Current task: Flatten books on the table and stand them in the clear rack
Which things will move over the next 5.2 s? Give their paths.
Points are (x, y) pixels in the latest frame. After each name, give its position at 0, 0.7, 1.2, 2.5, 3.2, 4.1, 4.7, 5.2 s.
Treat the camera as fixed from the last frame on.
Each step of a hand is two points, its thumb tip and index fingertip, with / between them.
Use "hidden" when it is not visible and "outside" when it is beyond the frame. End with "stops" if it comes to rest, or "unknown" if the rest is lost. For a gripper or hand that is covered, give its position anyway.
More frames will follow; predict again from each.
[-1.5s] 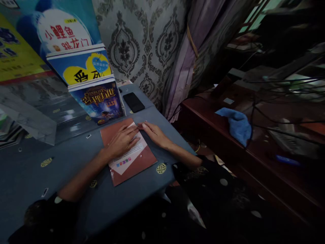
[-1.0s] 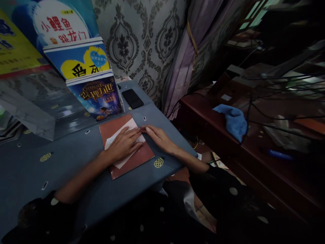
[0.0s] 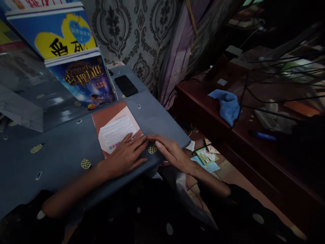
orange-bordered picture puzzle book: (117, 133) (118, 134) (117, 132) (119, 133) (122, 134) stops
left hand: (147, 160)/(149, 142) (143, 166)/(143, 148) (120, 177)/(123, 161) (114, 181)/(115, 167) (96, 128)/(97, 119) (98, 122)/(99, 116) (114, 116)/(116, 109) (121, 112)/(124, 106)
right hand: (156, 143)/(143, 138) (150, 158)/(140, 144) (150, 159)/(141, 145) (99, 141)/(89, 135) (98, 124)/(92, 117) (121, 112)/(117, 107) (122, 114)/(119, 107) (129, 121)/(123, 113)

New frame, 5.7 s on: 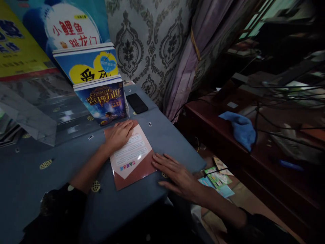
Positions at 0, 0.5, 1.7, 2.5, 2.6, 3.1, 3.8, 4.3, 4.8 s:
orange-bordered picture puzzle book: (129, 153) (135, 172) (131, 150) (133, 151) (133, 151) (133, 152) (133, 153) stops
left hand: (132, 129)/(135, 123) (135, 141)/(139, 134) (107, 137)/(107, 144) (108, 141)/(109, 136) (108, 141)/(110, 136) (108, 140)/(111, 133) (121, 133)/(124, 126) (129, 126)/(135, 121) (129, 127)/(135, 121)
right hand: (158, 182)/(149, 161) (169, 195)/(161, 185) (133, 119)/(134, 120) (129, 119)/(129, 119) (130, 120)/(129, 118) (135, 130)/(130, 128) (135, 130)/(130, 128) (135, 129)/(130, 125) (135, 129)/(131, 124)

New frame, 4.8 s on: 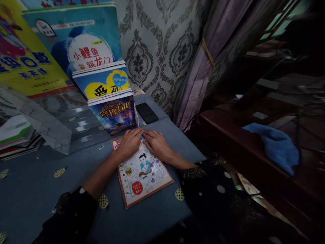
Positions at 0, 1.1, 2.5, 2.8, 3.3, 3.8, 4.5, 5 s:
orange-bordered picture puzzle book: (142, 168) (140, 168) (137, 165) stops
left hand: (138, 138)/(144, 131) (141, 140)/(148, 135) (150, 163)/(158, 156) (153, 172)/(163, 164) (160, 199)/(172, 187) (159, 205)/(169, 190) (116, 228)/(134, 208) (114, 232)/(128, 213)
right hand: (144, 141)/(140, 135) (147, 145)/(142, 141) (160, 166)/(152, 160) (167, 177)/(156, 170) (177, 200)/(164, 186) (175, 199)/(162, 187) (175, 199)/(163, 187) (125, 239)/(118, 203)

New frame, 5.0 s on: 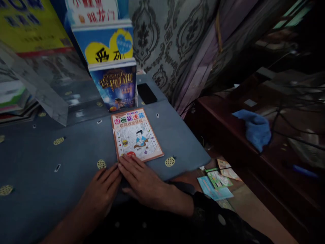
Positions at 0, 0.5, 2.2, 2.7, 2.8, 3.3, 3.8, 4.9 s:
orange-bordered picture puzzle book: (136, 136) (136, 138) (124, 125) (91, 113) (89, 114) (65, 99) outside (1, 22)
left hand: (113, 184)/(125, 173) (117, 162)/(124, 152) (98, 122)/(109, 122) (57, 104)/(79, 108) (55, 108)/(77, 112) (23, 93)/(47, 101) unknown
right hand: (122, 189)/(117, 164) (156, 164)/(152, 146) unknown

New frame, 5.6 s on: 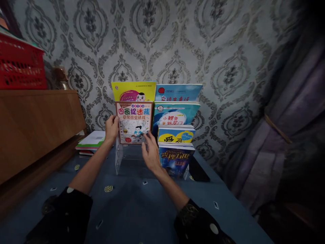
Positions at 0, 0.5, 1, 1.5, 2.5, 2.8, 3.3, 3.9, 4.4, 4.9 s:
thin white booklet: (93, 138) (93, 138) (93, 138) (93, 138) (93, 138) (93, 138) (93, 138) (97, 138) (100, 138) (101, 138)
left hand: (119, 116)/(118, 121) (119, 116)/(119, 122) (118, 116)/(119, 122) (117, 116)/(118, 122) (117, 121)/(118, 123) (96, 136)/(97, 135) (101, 143)/(98, 141) (99, 151)/(98, 142) (99, 145)/(95, 145) (101, 146)/(98, 144)
right hand: (143, 143)/(141, 133) (145, 151)/(141, 142) (145, 150)/(141, 142) (144, 149)/(142, 139) (144, 149)/(141, 140) (143, 149)/(140, 141) (135, 167)/(130, 158) (134, 204)/(128, 194) stops

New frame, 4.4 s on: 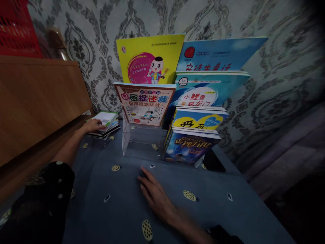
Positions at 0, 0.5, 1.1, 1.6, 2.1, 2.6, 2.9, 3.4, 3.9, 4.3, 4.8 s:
thin white booklet: (104, 119) (106, 119) (98, 121) (91, 123) (83, 131) (82, 163) (83, 184) (88, 206) (107, 207) (133, 234) outside
left hand: (106, 126)/(102, 126) (107, 127)/(105, 125) (100, 131)/(101, 124) (96, 128)/(98, 128) (95, 134)/(102, 128) (90, 158)/(100, 153) (88, 177)/(100, 171) (96, 157)/(94, 153) (102, 156)/(101, 153) (106, 168)/(107, 161) (136, 180)/(137, 168)
right hand: (142, 187)/(136, 177) (142, 187)/(137, 178) (142, 186)/(136, 180) (141, 186)/(136, 181) (141, 186)/(136, 181) (141, 187)/(135, 182) (141, 188)/(135, 184) (147, 195)/(141, 190) (161, 198)/(153, 192) (167, 203)/(158, 196) (179, 210)/(169, 199)

